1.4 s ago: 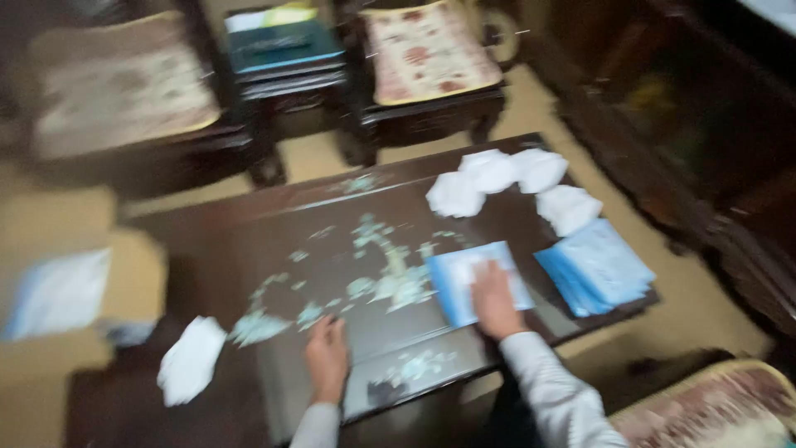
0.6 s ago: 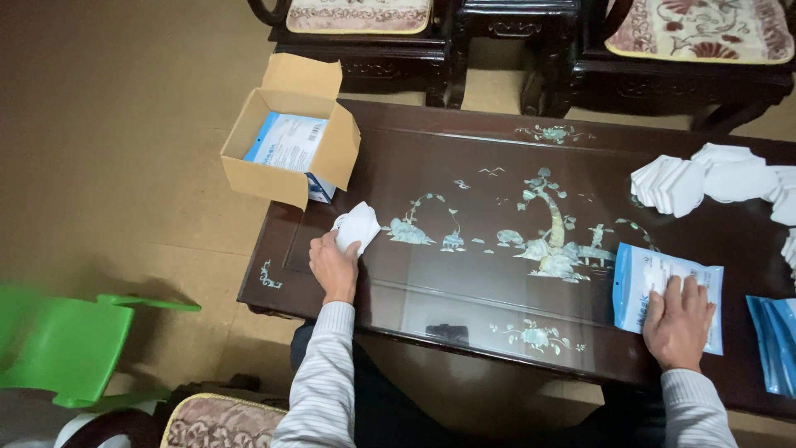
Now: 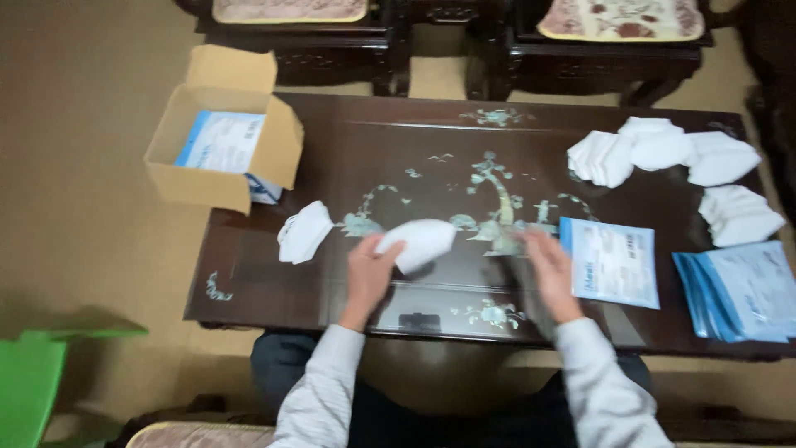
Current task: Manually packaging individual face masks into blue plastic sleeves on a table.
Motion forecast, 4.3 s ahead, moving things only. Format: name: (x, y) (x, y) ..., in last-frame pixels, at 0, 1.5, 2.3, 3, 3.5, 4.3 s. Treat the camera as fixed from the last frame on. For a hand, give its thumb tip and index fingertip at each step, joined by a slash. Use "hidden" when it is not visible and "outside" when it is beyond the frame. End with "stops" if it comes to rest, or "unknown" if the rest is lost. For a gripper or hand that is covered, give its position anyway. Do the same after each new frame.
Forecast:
blue and white plastic sleeve: (609, 263) (609, 263) (611, 261) (535, 247) (479, 254) (480, 253)
white folded face mask: (418, 244) (449, 259) (452, 252) (475, 263) (443, 251) hidden
left hand: (402, 247)/(393, 242) (440, 242)/(442, 235) (452, 242)/(445, 240) (475, 251)/(469, 249) (435, 241)/(435, 244) (472, 251)/(464, 255)
right hand: (529, 240)/(526, 231) (461, 250)/(464, 241) (572, 253)/(594, 245) (517, 254)/(517, 257) (469, 252)/(480, 245) (476, 257)/(487, 228)

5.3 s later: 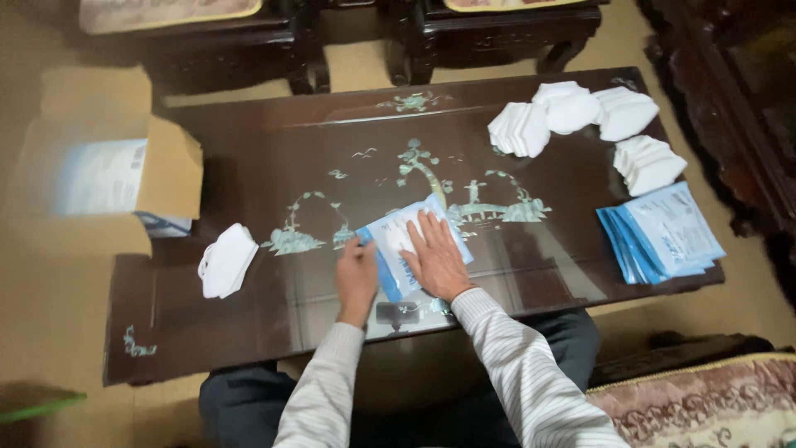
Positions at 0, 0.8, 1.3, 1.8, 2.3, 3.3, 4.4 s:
blue and white plastic sleeve: (414, 246) (525, 223) stops
white folded face mask: (229, 260) (229, 260) (233, 253) (234, 252) (353, 248) (385, 224) (378, 243)
left hand: (372, 242)/(363, 242) (343, 248)/(343, 240) (242, 270)/(210, 265) (242, 270)/(220, 272) (343, 255)/(332, 251) (381, 235)/(381, 238) (381, 231)/(377, 231)
right hand: (401, 252)/(407, 221) (516, 224)/(522, 207) (513, 224)/(520, 203) (513, 222)/(520, 201) (466, 215)/(473, 204) (392, 232)/(394, 241) (406, 229)/(407, 226)

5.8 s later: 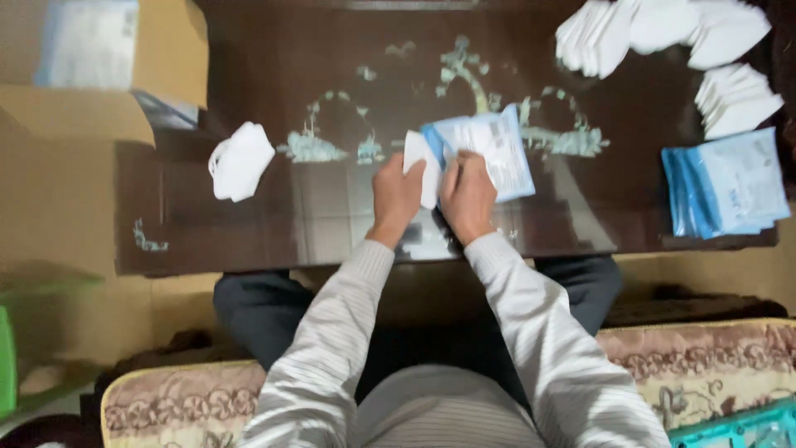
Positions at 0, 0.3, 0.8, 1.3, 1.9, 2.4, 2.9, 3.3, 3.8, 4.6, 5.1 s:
blue and white plastic sleeve: (480, 156) (437, 156) (445, 157) (446, 158) (446, 159) (442, 161) (459, 147) (464, 161) (569, 149) (571, 164) (571, 164)
white folded face mask: (423, 168) (396, 161) hidden hidden hidden hidden hidden hidden hidden hidden hidden
white folded face mask: (243, 161) (243, 161) (243, 161) (243, 161) (243, 161) (243, 161) (243, 161) (243, 161) (246, 150) (319, 152) (409, 149)
left hand: (422, 161)/(412, 160) (393, 153)/(399, 156) (440, 147)/(428, 147) (437, 160)/(426, 156) (429, 156)/(430, 150) (428, 156)/(425, 156) (394, 143)/(390, 142) (357, 151)/(353, 149) (253, 167)/(226, 157) (310, 165)/(305, 162) (407, 167)/(397, 147)
right hand: (457, 162)/(457, 162) (414, 172)/(420, 163) (439, 163)/(450, 131) (439, 164)/(446, 132) (437, 165)/(442, 132) (435, 162)/(438, 133) (432, 191)/(426, 179) (439, 172)/(453, 140) (548, 153)/(563, 129) (510, 154)/(531, 129) (416, 153)/(430, 169)

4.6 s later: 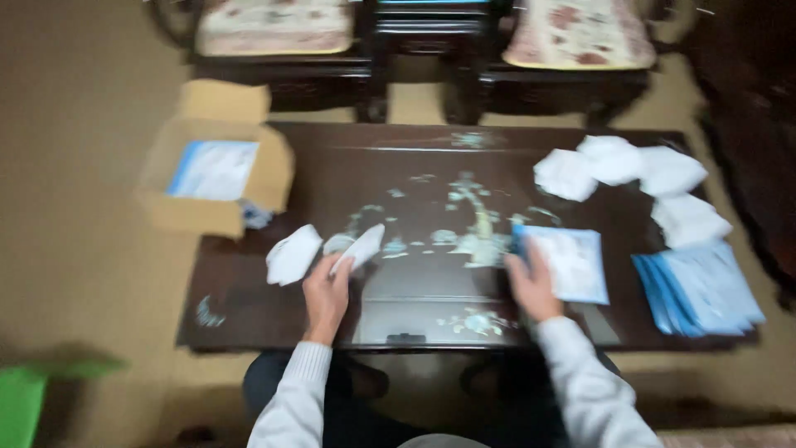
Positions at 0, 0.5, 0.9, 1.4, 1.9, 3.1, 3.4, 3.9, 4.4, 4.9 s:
blue and white plastic sleeve: (561, 264) (561, 264) (561, 264) (561, 264) (561, 264) (561, 264) (562, 270) (493, 267) (464, 272) (463, 271)
white folded face mask: (361, 249) (428, 251) (440, 245) (426, 243) (428, 242) (430, 268) (428, 268) (455, 277) (435, 274) hidden
left hand: (351, 260)/(347, 257) (425, 267)/(417, 250) unknown
right hand: (509, 258)/(525, 240) (433, 255)/(444, 268) (439, 258)/(445, 261) (434, 260)/(434, 262) (435, 262)/(433, 261) (519, 271)/(542, 260) (532, 271)/(538, 271) (478, 275)/(483, 275) (466, 270)/(477, 245) (465, 272)/(475, 246)

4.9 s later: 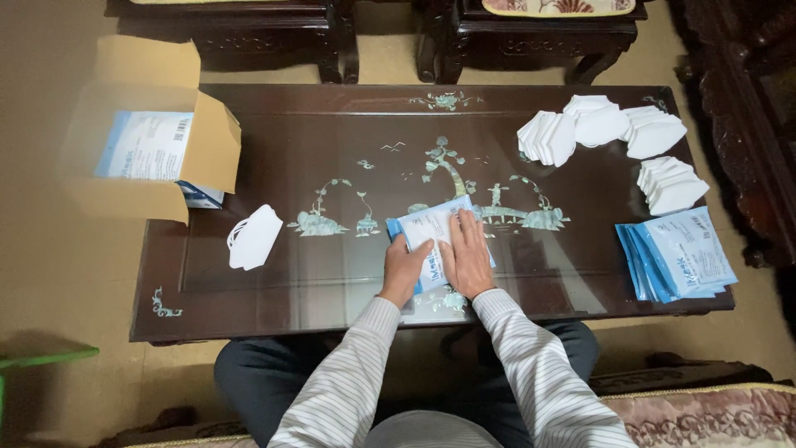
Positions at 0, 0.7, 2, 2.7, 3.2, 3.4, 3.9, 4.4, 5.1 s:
blue and white plastic sleeve: (439, 243) (439, 241) (522, 233) stops
white folded face mask: (255, 238) (255, 238) (261, 231) (413, 218) (408, 219) (408, 219) (409, 228) (411, 251) (407, 248)
left hand: (440, 238)/(413, 237) (433, 237)/(424, 239) (270, 250)/(249, 248) (414, 235)/(406, 232) (407, 234)/(404, 238) (407, 237)/(404, 237) (408, 245)/(406, 240) (383, 224)/(395, 227) (410, 234)/(399, 233)
right hand: (441, 243)/(452, 216) (437, 245)/(444, 218) (511, 230)/(519, 211) (416, 226)/(417, 230) (414, 237)/(414, 239) (415, 236)/(415, 238) (424, 228)/(415, 234) (421, 239)/(424, 231) (489, 226)/(503, 213)

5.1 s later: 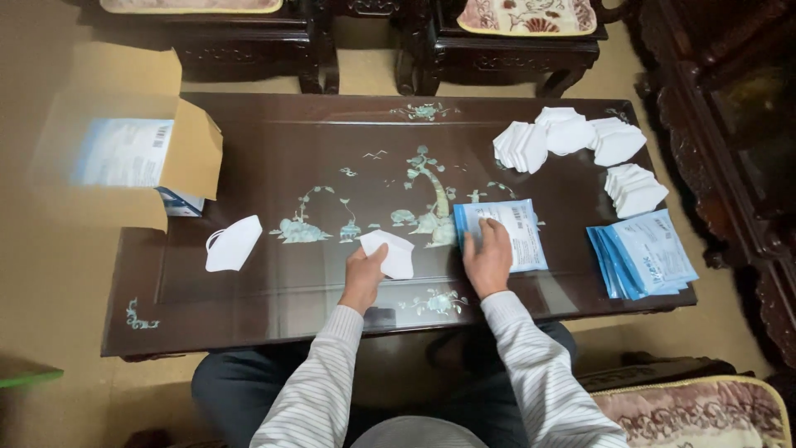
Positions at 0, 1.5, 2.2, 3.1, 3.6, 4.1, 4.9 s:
blue and white plastic sleeve: (500, 236) (414, 252) (416, 249) (417, 251) (424, 246) (514, 236) (510, 233)
left hand: (392, 240)/(381, 240) (377, 235)/(383, 243) (411, 243)/(402, 245) (407, 242)/(397, 243) (371, 245)/(362, 242) (371, 247)/(366, 241) (236, 259)/(216, 256)
right hand: (468, 231)/(481, 219) (415, 248)/(425, 221) (413, 253)/(419, 225) (409, 253)/(412, 227) (414, 248)/(422, 223) (505, 232)/(513, 212) (500, 236)/(508, 216)

